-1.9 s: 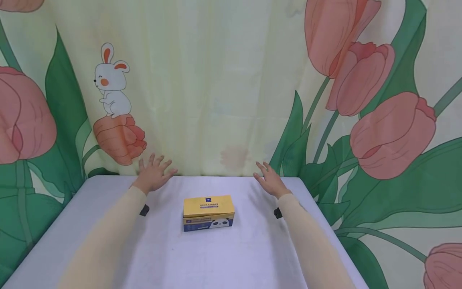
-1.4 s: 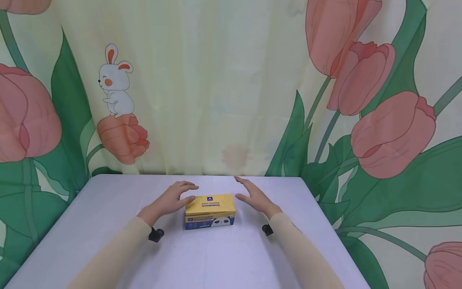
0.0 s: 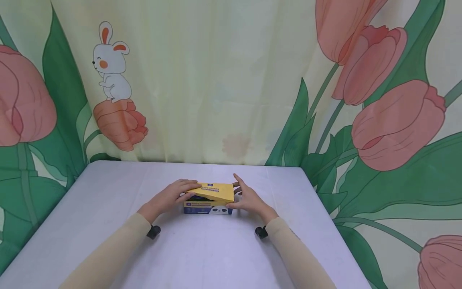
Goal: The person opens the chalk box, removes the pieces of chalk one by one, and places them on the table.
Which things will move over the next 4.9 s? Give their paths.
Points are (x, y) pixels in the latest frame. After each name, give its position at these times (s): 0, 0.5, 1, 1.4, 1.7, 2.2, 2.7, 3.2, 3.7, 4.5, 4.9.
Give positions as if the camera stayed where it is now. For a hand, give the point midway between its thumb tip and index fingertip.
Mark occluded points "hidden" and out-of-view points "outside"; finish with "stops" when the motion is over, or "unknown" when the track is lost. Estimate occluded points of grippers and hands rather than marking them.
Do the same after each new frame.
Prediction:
left hand: (200, 191) (198, 175) (193, 176) (194, 179) (198, 182) (199, 184) (191, 179) (185, 182) (191, 184) (204, 184) (203, 184)
right hand: (231, 190) (232, 191) (233, 190) (232, 193) (231, 193) (232, 181) (241, 182) (238, 190) (238, 191) (230, 193) (229, 197)

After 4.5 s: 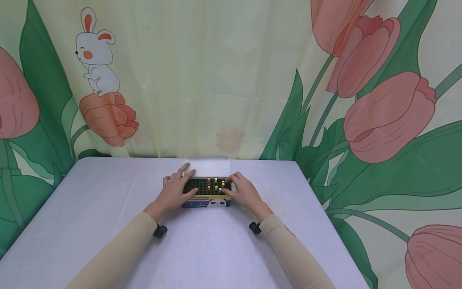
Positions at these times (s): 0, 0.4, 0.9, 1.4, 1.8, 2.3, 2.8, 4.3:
right hand: (225, 188) (224, 192) (229, 192) (228, 192) (227, 193) (227, 192) (226, 190) (229, 180)

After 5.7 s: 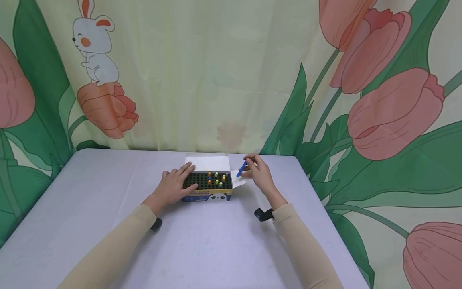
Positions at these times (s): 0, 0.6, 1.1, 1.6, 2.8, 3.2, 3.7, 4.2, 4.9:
blue chalk stick: (242, 169) (258, 170) (265, 174) (272, 180) (281, 190) stops
right hand: (248, 159) (261, 159) (268, 163) (275, 169) (282, 181) (282, 183) (280, 184) (281, 183) (271, 164)

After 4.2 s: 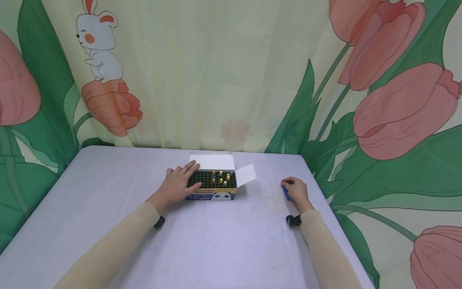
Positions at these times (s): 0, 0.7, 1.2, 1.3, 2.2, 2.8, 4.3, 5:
right hand: (286, 183) (276, 163) (254, 151) (250, 152) (233, 172) stops

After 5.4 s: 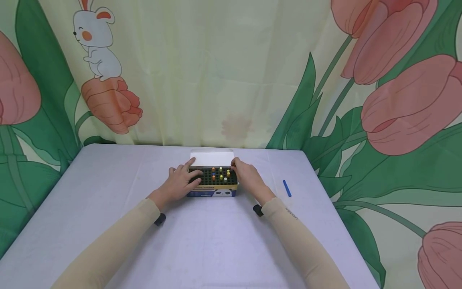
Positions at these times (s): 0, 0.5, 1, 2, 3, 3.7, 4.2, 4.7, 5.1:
light purple chalk stick: (232, 168) (232, 167) (233, 166) (239, 158) (251, 160) (265, 166) (270, 172) (277, 179) (280, 182)
right hand: (233, 167) (234, 165) (235, 164) (245, 152) (253, 147) (268, 154) (273, 162) (280, 168) (282, 172)

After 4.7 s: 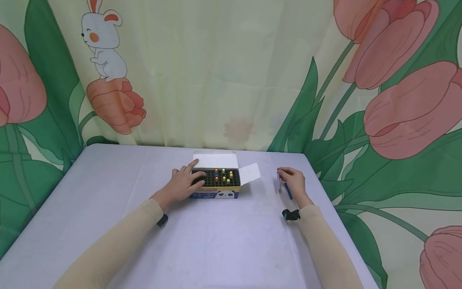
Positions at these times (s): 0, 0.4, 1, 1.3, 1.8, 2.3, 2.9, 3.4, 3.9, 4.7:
light purple chalk stick: (279, 181) (282, 184) (285, 188) stops
right hand: (281, 170) (284, 174) (285, 181) (286, 181) (287, 178) (275, 158) (235, 165) (234, 176) stops

